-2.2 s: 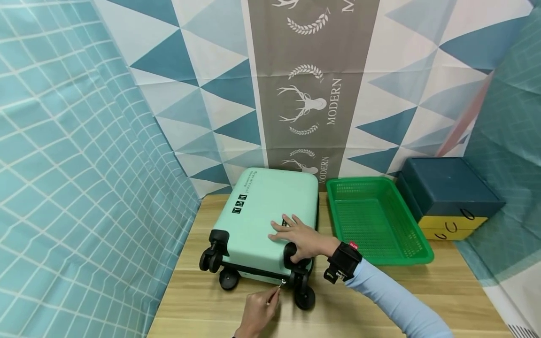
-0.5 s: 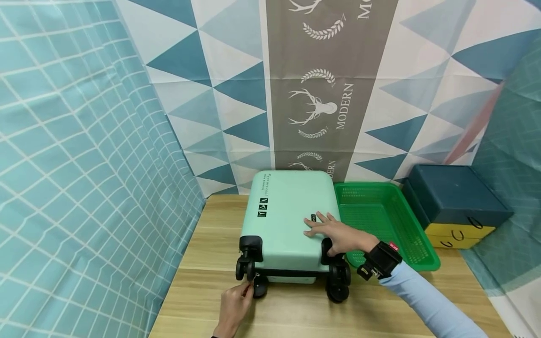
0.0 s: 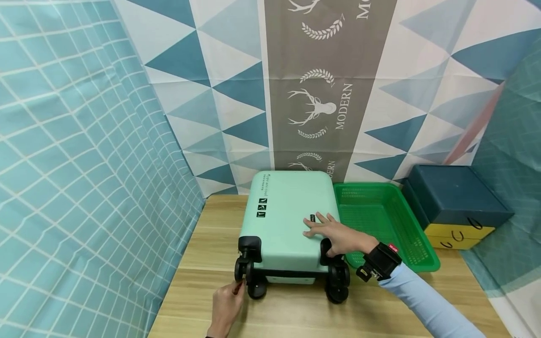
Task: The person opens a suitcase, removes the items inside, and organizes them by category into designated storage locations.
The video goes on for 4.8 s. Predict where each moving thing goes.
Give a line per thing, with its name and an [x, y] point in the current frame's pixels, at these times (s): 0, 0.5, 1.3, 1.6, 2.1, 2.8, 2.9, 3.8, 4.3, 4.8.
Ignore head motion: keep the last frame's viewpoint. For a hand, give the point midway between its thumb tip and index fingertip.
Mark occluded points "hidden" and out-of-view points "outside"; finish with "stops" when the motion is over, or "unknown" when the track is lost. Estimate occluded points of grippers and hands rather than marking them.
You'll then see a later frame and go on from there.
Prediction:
mint green wheeled suitcase: [291, 226] [291, 226] [292, 226] [292, 226] [292, 227] [289, 226] [286, 223] [269, 226] [251, 225] [248, 229]
left hand: [238, 287] [232, 278] [231, 261] [230, 258] [272, 248] [288, 253] [281, 250] [227, 245] [187, 242] [167, 248]
right hand: [312, 246] [312, 247] [314, 248] [314, 247] [316, 245] [330, 237] [326, 231] [226, 214] [297, 269] [317, 281]

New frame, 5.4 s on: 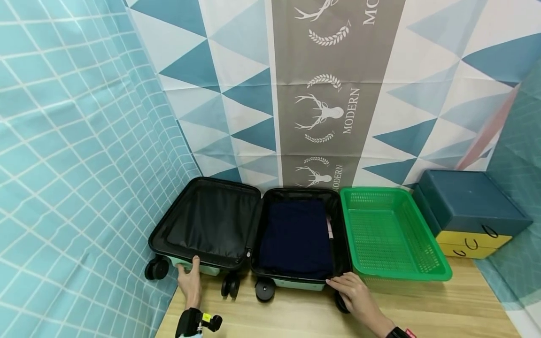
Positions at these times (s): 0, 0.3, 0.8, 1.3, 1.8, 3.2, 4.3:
folded navy garment: [296, 236] [296, 236] [296, 236] [296, 236] [302, 250] [298, 239] [346, 221]
left hand: [177, 263] [180, 266] [202, 245] [277, 210] [274, 230] [277, 226] [320, 211]
right hand: [327, 287] [327, 287] [324, 274] [306, 228] [312, 241] [313, 225] [364, 214]

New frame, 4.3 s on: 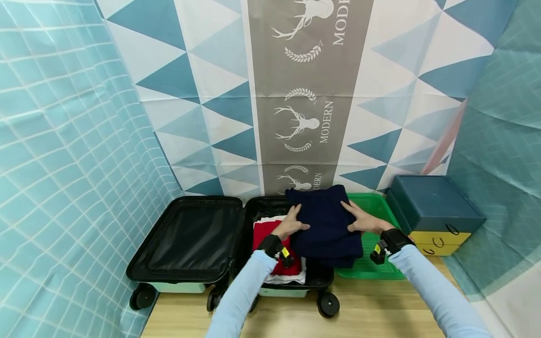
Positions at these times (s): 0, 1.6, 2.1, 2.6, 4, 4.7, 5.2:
folded navy garment: [325, 224] [358, 235] [357, 235] [360, 238] stops
folded red garment: [269, 240] [269, 240] [269, 240] [269, 240] [280, 245] [286, 237] [297, 224]
left hand: [301, 217] [360, 268] [360, 267] [348, 251] [269, 241] [278, 225] [291, 210]

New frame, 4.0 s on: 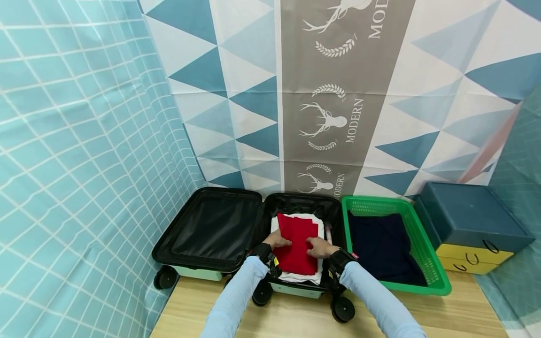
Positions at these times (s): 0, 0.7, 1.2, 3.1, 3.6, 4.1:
folded red garment: [298, 244] [305, 237] [317, 225] [383, 244] [382, 245] [384, 249]
left hand: [285, 239] [297, 224] [311, 211] [384, 260] [387, 274] [382, 271]
right hand: [303, 249] [305, 234] [324, 216] [389, 252] unknown

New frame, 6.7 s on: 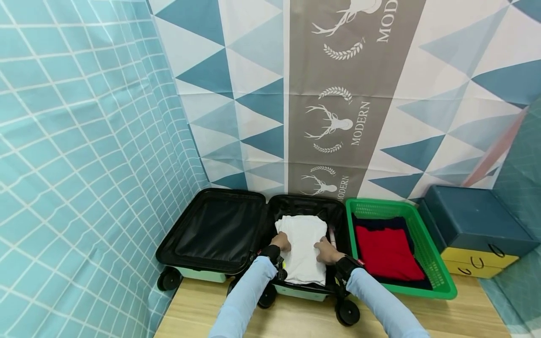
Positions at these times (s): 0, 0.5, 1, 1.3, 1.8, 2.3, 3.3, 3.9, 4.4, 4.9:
folded white garment: [303, 248] [304, 248] [304, 253] [307, 248] [333, 239] [370, 243] [393, 246] stops
left hand: [281, 242] [283, 237] [287, 245] [289, 240] [315, 231] [348, 234] [370, 239] [388, 266] [388, 272] [387, 272]

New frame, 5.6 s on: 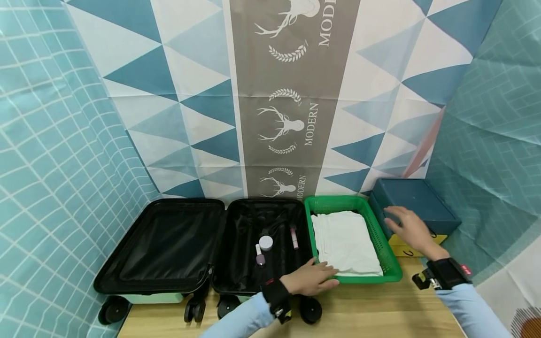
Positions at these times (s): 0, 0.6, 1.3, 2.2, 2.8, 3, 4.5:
blue and yellow drawer box: [413, 216] [413, 216] [421, 228] [443, 259] [451, 270] [451, 272] [448, 297]
left hand: [334, 280] [274, 293] [270, 295] stops
right hand: [384, 218] [407, 223] [416, 240] [441, 282] [442, 294] [438, 294] [400, 283]

